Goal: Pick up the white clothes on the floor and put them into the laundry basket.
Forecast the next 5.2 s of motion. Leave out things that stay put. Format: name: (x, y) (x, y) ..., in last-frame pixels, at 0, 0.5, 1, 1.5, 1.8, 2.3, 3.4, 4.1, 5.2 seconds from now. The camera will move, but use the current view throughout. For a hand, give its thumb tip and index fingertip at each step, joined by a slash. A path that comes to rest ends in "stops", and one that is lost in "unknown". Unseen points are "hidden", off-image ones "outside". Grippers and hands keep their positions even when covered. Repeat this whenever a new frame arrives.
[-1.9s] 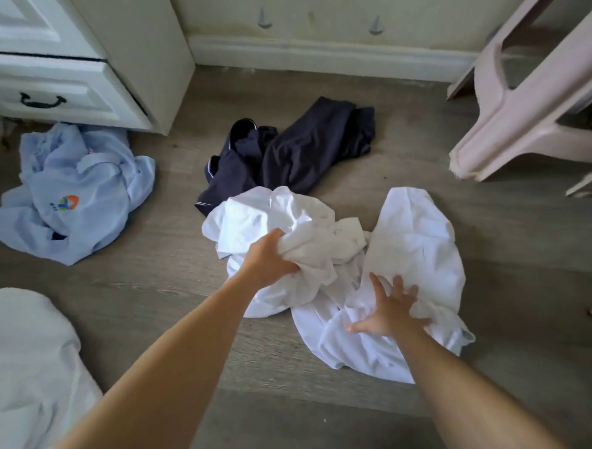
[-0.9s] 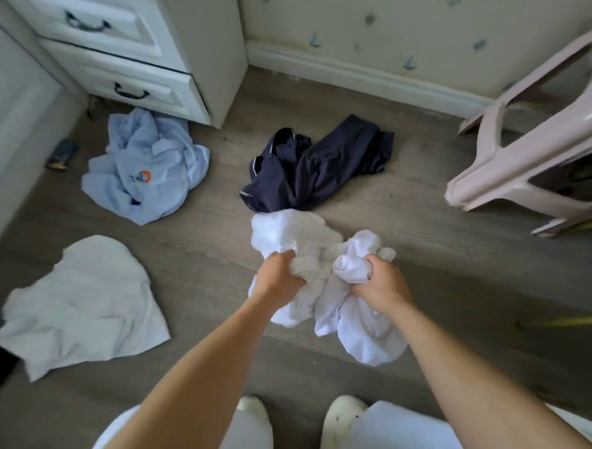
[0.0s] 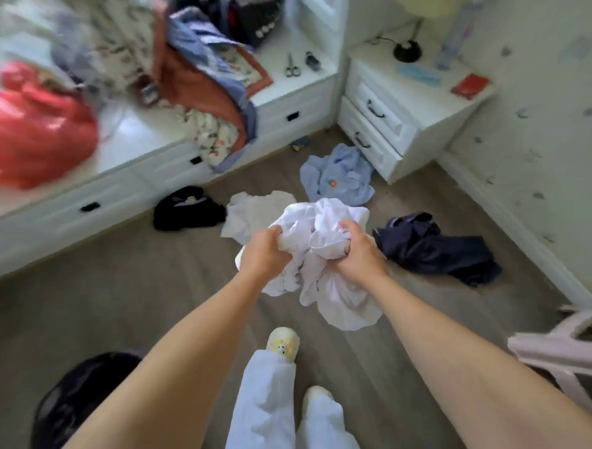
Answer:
white shirt: (285, 248) (56, 446) outside outside outside outside (41, 438) (85, 419) (52, 434)
lavender-white shirt: (338, 268) (89, 422) outside outside (18, 429) (33, 426) (70, 417) (103, 406) (92, 413)
left hand: (285, 253)/(283, 245) (66, 382)/(70, 366) outside outside (53, 439)/(58, 420) outside/(70, 438) (105, 440)/(67, 417) (113, 425)/(103, 408) (103, 426)/(94, 406)
right hand: (322, 255)/(335, 226) (115, 366)/(120, 330) outside outside/(6, 423) (74, 426)/(77, 397) outside/(68, 420) (106, 426)/(86, 388) (116, 407)/(114, 377) (119, 419)/(126, 383)

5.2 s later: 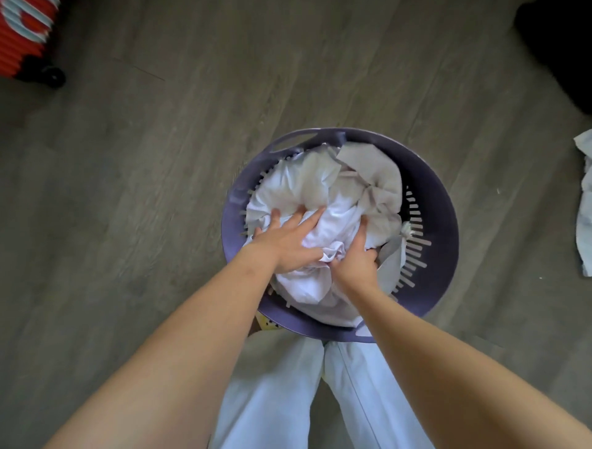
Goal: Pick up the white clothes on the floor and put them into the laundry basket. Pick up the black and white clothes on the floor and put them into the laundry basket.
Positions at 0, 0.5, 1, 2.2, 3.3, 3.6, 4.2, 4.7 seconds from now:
white shirt: (289, 199) (290, 195) (297, 183) stops
lavender-white shirt: (352, 231) (350, 235) (386, 264) stops
black garment with lilac trim: (560, 46) (560, 46) (560, 46) (560, 46) (562, 42) (560, 42) (585, 70) (575, 79)
white cloth: (585, 204) (585, 204) (585, 204) (585, 204) outside outside outside outside
left hand: (330, 251)/(323, 205) (323, 256)/(319, 209) (572, 201)/(537, 167) outside (587, 106)/outside (584, 89)/(591, 69) outside outside
right hand: (328, 249)/(366, 215) (325, 262)/(369, 222) outside outside outside outside outside outside

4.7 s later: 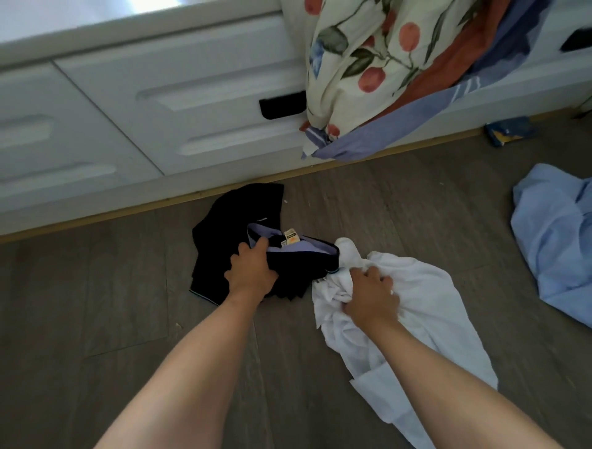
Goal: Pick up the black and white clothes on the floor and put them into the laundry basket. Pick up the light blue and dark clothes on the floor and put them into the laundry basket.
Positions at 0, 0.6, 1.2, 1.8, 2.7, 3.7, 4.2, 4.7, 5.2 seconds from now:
black garment with lilac trim: (254, 245) (218, 354) hidden hidden hidden hidden hidden hidden hidden
white cloth: (398, 324) outside hidden hidden hidden hidden hidden hidden hidden
left hand: (274, 270)/(265, 248) (144, 392)/(123, 295) unknown
right hand: (341, 297)/(352, 273) outside unknown

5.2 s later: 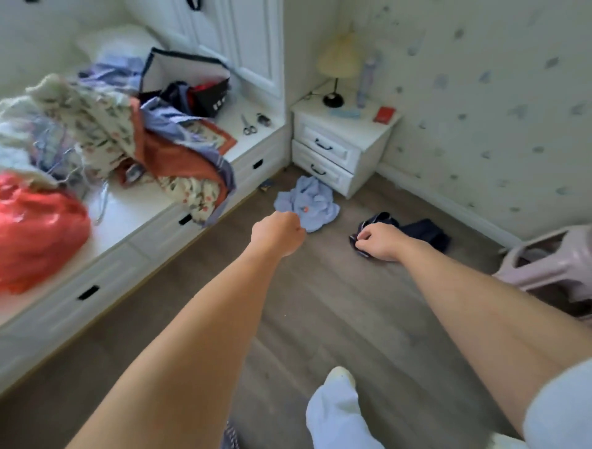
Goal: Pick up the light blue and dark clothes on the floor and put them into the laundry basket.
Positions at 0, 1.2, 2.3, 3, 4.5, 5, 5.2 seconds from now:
light blue shirt with logo: (308, 202) (308, 202) (304, 206) (351, 194) (113, 386) outside outside
navy garment with white piping: (402, 235) (402, 235) (397, 253) (377, 226) (168, 266) outside outside
left hand: (292, 225)/(292, 232) (357, 142)/(356, 148) (317, 217)/(319, 215) (350, 182)/(354, 181) (48, 389)/(43, 391) outside outside
right hand: (358, 244)/(362, 252) (407, 167)/(404, 170) (372, 238)/(386, 235) (385, 200)/(391, 201) (143, 273)/(110, 254) outside outside

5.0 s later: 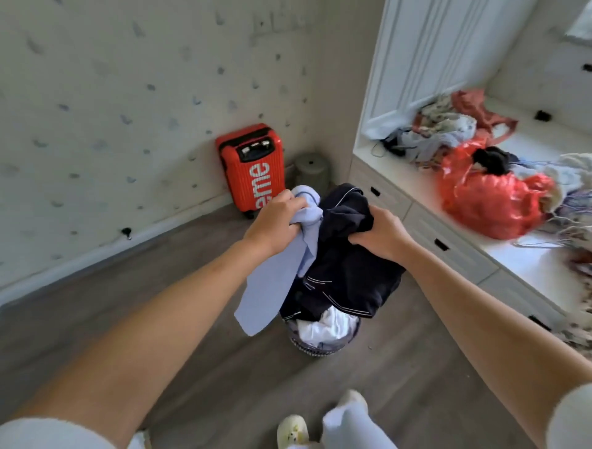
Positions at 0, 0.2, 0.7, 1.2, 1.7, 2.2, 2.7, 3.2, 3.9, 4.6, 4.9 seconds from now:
light blue shirt with logo: (282, 261) (276, 268) (319, 231) (315, 237) (302, 270) (299, 286) (301, 290) (301, 302) (303, 299) stops
navy garment with white piping: (353, 257) (336, 257) (358, 242) (350, 246) (334, 283) (333, 300) (335, 303) (331, 315) stops
left hand: (292, 220)/(299, 217) (278, 228)/(289, 225) (322, 214)/(330, 212) (316, 232)/(322, 227) (310, 273)/(311, 269) (294, 299)/(311, 288) (301, 297)/(296, 267) (309, 309)/(307, 292) (308, 309)/(305, 284) (295, 310)/(296, 304) (283, 331)/(269, 318)
right hand: (348, 237)/(351, 219) (332, 243)/(330, 225) (353, 233)/(354, 223) (348, 239)/(350, 231) (332, 278)/(334, 273) (318, 302)/(325, 293) (327, 299)/(355, 288) (318, 317)/(331, 302) (320, 316)/(341, 300) (348, 330)/(352, 328) (344, 328)/(360, 327)

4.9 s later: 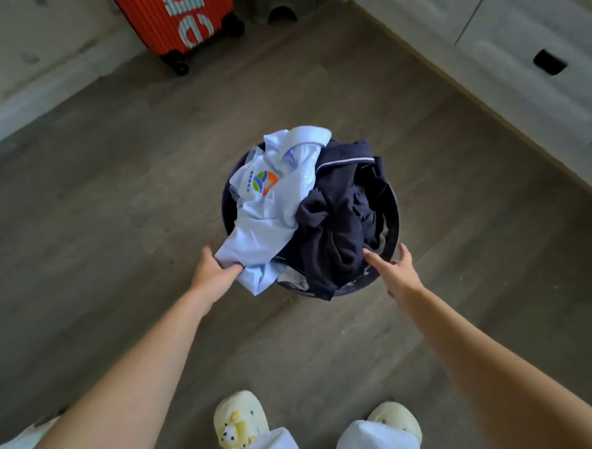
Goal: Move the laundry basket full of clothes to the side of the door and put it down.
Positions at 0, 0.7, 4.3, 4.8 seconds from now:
purple laundry basket: (311, 222) (303, 212) (192, 118) hidden
left hand: (239, 266)/(211, 243) (255, 218)/(246, 204) outside unknown
right hand: (362, 250)/(394, 240) (369, 175)/(351, 183) outside/(295, 48) unknown

